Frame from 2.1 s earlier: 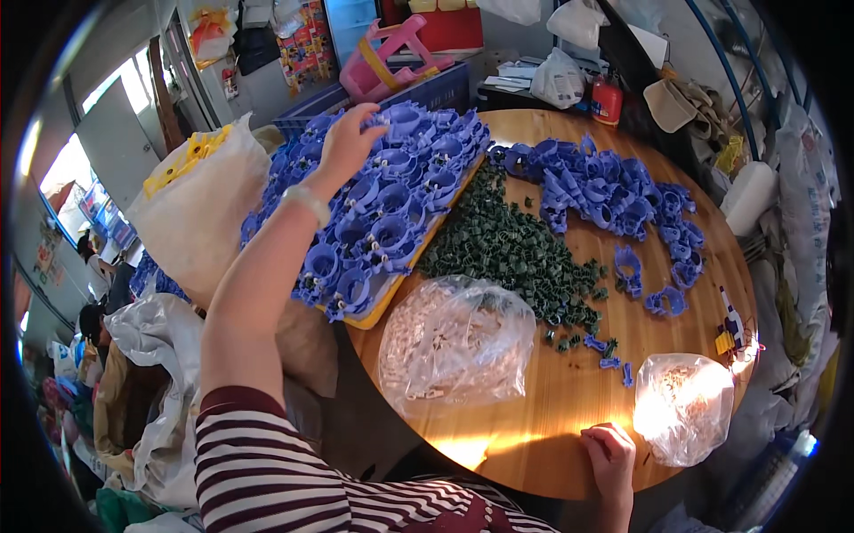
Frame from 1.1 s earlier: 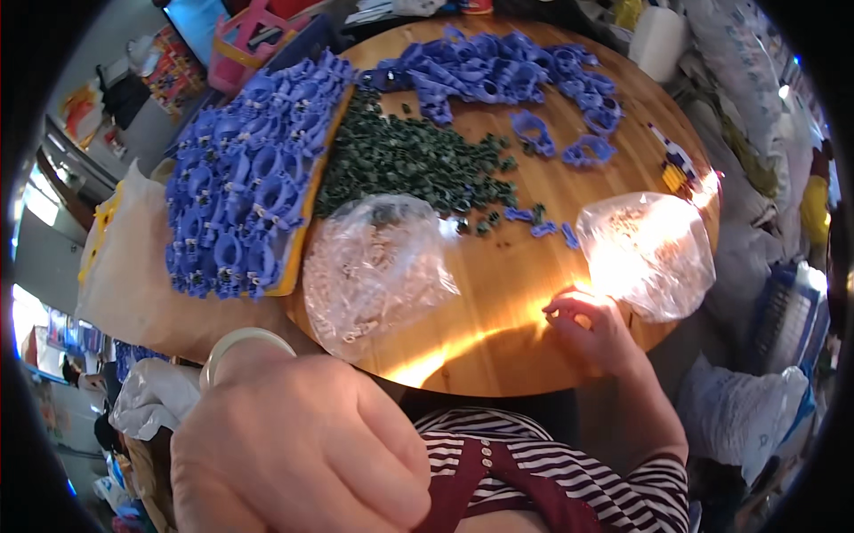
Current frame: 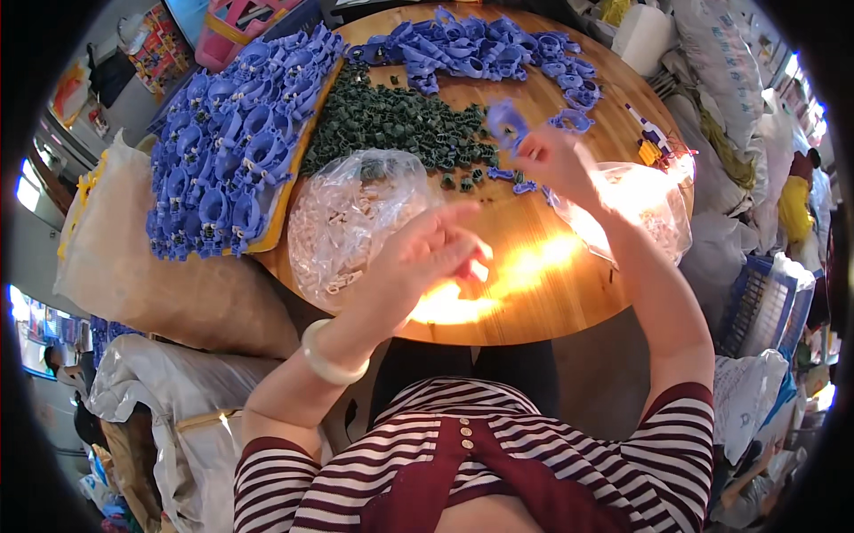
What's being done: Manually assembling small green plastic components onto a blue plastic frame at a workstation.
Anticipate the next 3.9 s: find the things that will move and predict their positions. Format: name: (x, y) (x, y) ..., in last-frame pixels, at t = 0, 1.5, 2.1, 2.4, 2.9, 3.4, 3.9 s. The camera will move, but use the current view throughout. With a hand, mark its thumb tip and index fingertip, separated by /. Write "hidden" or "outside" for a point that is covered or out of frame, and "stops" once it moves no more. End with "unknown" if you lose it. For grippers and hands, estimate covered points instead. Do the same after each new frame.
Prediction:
blue ring frame with ears: (508, 128) (433, 250) (431, 260) (430, 260) (437, 264) stops
small dark green component: hidden (463, 269) (453, 289) (451, 290) (458, 293) stops
left hand: (469, 245)/(480, 216) (433, 264)/(432, 217) (435, 280)/(435, 224) (433, 279)/(431, 224) (441, 286)/(432, 224) (440, 287)/(434, 228) (440, 285)/(439, 227)
right hand: (521, 164)/(526, 159) (473, 277)/(474, 265) (464, 300)/(461, 284) (467, 307)/(455, 287) (470, 304)/(465, 292) (468, 302)/(469, 291) (473, 311)/(466, 299)

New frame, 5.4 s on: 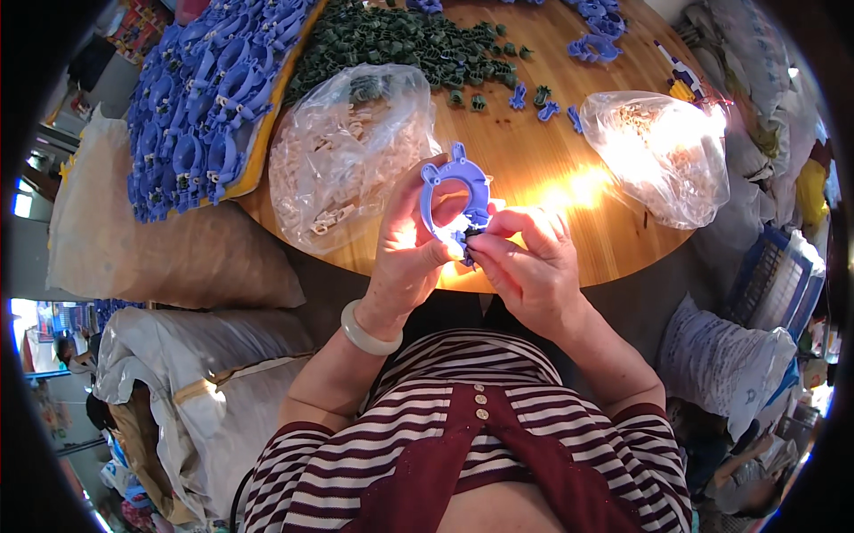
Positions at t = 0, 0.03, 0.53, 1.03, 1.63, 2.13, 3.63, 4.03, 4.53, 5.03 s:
blue ring frame with ears: (455, 204) (455, 204) (453, 196) (445, 194) (428, 200) (432, 198) (436, 211) (434, 209) (424, 208) (438, 200)
small dark green component: (468, 240) (468, 240) (465, 230) (456, 223) (436, 236) (440, 233) hidden (451, 235) (448, 232) (459, 228)
pale pink plastic link: hidden hidden hidden hidden hidden (419, 98) hidden (449, 241) (435, 238) (441, 235)
left hand: (455, 246)/(439, 153) (456, 247)/(439, 154) (452, 225)/(442, 152) (421, 203)/(436, 153) (391, 213)/(437, 162) (395, 210)/(436, 155) (466, 283)/(423, 166) (458, 277)/(418, 162) (433, 250)/(418, 173) (434, 242)/(432, 173)
right hand: (482, 257)/(482, 243) (483, 257)/(481, 243) (479, 252)/(474, 232) (538, 167)/(537, 161) (379, 114)/(374, 108) (428, 110)/(420, 97) (466, 245)/(454, 238) (477, 244)/(468, 230) (612, 143)/(604, 131) (619, 118)/(622, 119)

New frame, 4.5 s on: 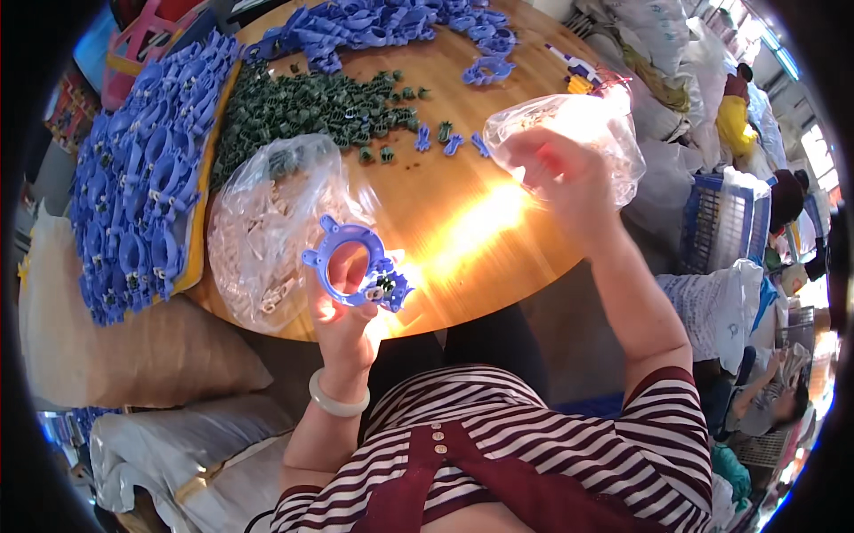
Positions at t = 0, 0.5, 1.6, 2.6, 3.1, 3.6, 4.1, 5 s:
blue ring frame with ears: (358, 266) (369, 257) (368, 256) (372, 257) (378, 261) (387, 271) (392, 282) (399, 290)
small dark green component: (386, 284) (394, 278) (392, 278) (395, 280) (400, 288) (403, 292) (406, 298) (414, 300)
pale pink plastic link: (375, 292) (379, 288) (378, 284) (381, 282) (387, 291) (397, 300) hidden hidden
pale pink plastic link: hidden hidden (463, 243) (464, 237) (422, 269) (415, 278) (420, 284) (422, 283)
left hand: (374, 304)/(346, 235) (374, 296)/(359, 232) (373, 290)/(354, 226) (374, 290)/(355, 224) (387, 306)/(360, 223) (411, 326)/(368, 222) (416, 338)/(372, 232) (434, 342)/(377, 248)
right hand: (519, 159)/(509, 150) (526, 130)/(530, 129) (484, 250)/(466, 237) (471, 244)/(476, 238) (443, 277)/(436, 272) (434, 284)/(427, 278) (426, 288)/(429, 283) (430, 293)/(436, 287)

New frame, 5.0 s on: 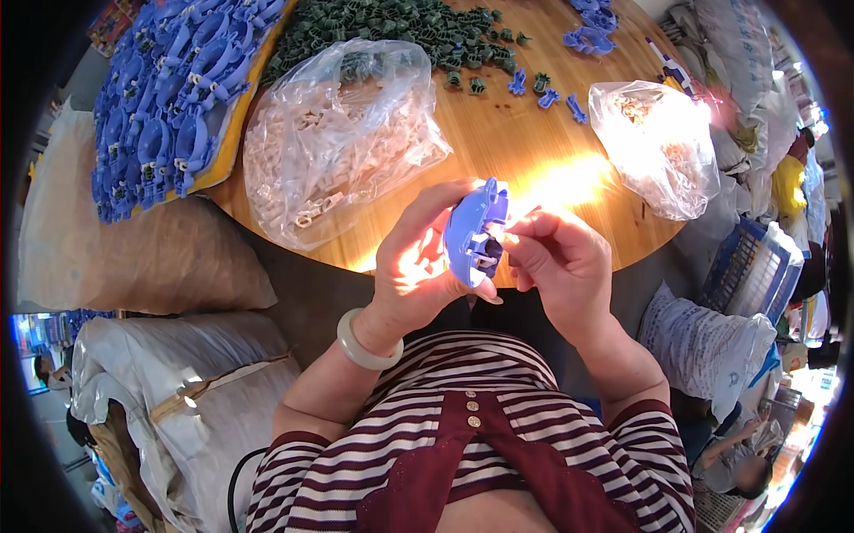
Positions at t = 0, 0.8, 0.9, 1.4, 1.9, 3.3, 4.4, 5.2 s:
blue ring frame with ears: (476, 233) (469, 210) (465, 207) (479, 213) (520, 219) (500, 192) (486, 193) (487, 203)
small dark green component: (491, 249) (488, 244) (484, 244) (476, 252) (508, 247) (469, 201) (466, 204) (473, 215)
pale pink plastic link: hidden (476, 248) (471, 247) (464, 237) (499, 225) (477, 184) (477, 184) hidden
pale pink plastic link: (496, 232) (505, 224) (490, 226) (491, 239) (526, 238) (483, 215) (483, 216) (491, 226)
small blue arm piece: (547, 99) (547, 99) (547, 99) (547, 99) (547, 99) (547, 99) (515, 181) (488, 194)
left hand: (499, 302)/(463, 179) (477, 277)/(447, 153) (469, 269)/(447, 153) (449, 222)/(489, 187) (518, 293)/(523, 224) (457, 187)/(463, 157) (452, 189)/(454, 153) (469, 205)/(467, 162)
right hand: (503, 246)/(511, 241) (514, 232)/(513, 223) (503, 232)/(504, 222) (531, 183)/(533, 162) (539, 168)/(542, 168) (527, 147)/(533, 157) (541, 178)/(525, 161) (524, 205)/(507, 195)

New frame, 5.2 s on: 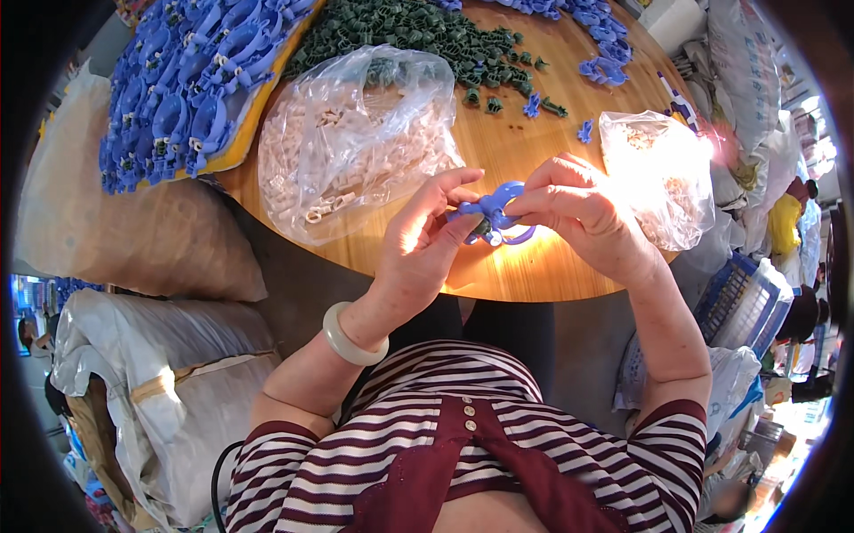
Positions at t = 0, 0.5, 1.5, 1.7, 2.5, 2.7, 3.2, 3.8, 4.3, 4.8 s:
blue ring frame with ears: (494, 219) (491, 221) (492, 226) (500, 218) (498, 205) (500, 207) (500, 205) (495, 204) (494, 203) (522, 211)
small dark green component: (479, 228) (478, 230) (476, 227) (478, 223) (473, 214) (476, 215) (475, 219) (471, 218) (467, 215) (486, 214)
small blue arm piece: (496, 209) (487, 209) (489, 209) (464, 207) (466, 195) (467, 198) (464, 201) (459, 202) (462, 200) (511, 208)
small blue arm piece: (531, 105) (531, 105) (531, 105) (531, 105) (554, 225) (517, 250) (506, 242) (498, 233) (498, 233) (510, 247)
left hand: (476, 218)/(479, 177) (473, 220)/(476, 175) (467, 214)/(476, 179) (467, 212)/(474, 177) (464, 204)/(468, 171) (463, 205)/(470, 172) (460, 208)/(472, 176) (459, 214)/(466, 175) (454, 212)/(459, 172) (478, 196)/(491, 170)
right hand: (528, 223)/(514, 212) (519, 213)/(507, 204) (501, 222)/(501, 202) (526, 140)/(525, 120) (562, 233)/(555, 213) (529, 259)/(522, 242) (517, 252)/(511, 236) (512, 238)/(510, 231) (518, 241)/(521, 226) (540, 230)/(549, 186)

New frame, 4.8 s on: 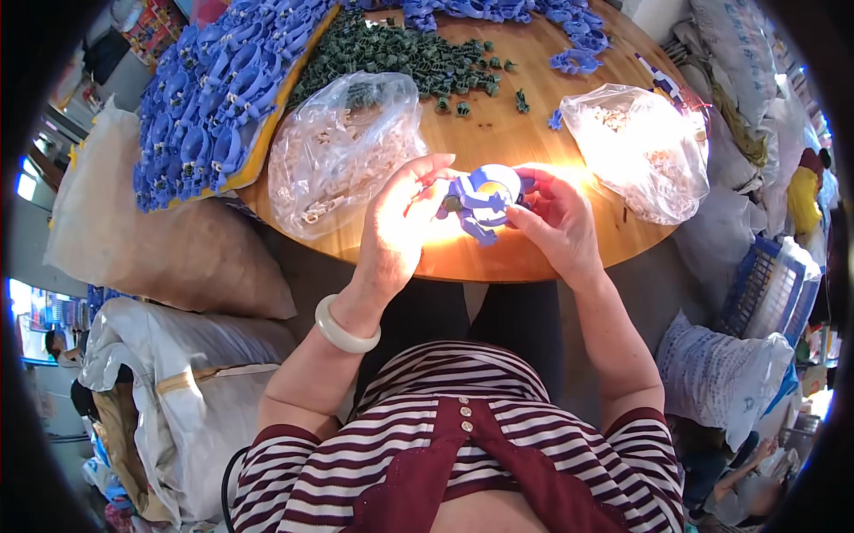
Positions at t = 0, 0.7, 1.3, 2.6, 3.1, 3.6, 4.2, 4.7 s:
blue ring frame with ears: (486, 196) (483, 197) (207, 26) hidden hidden hidden hidden hidden
left hand: (437, 185)/(449, 162) (446, 217)/(448, 172) (193, 53)/(185, 35) outside (457, 11)/(437, 3) (548, 94)/(555, 82) (476, 152)/(494, 140) (350, 203)/(362, 169)
right hand: (508, 213)/(514, 173) (533, 207)/(535, 171) (525, 223)/(525, 219) (498, 235)/(490, 227) (488, 248)/(481, 234) (494, 235)/(488, 225) (496, 230)/(488, 224) (503, 218)/(494, 212)

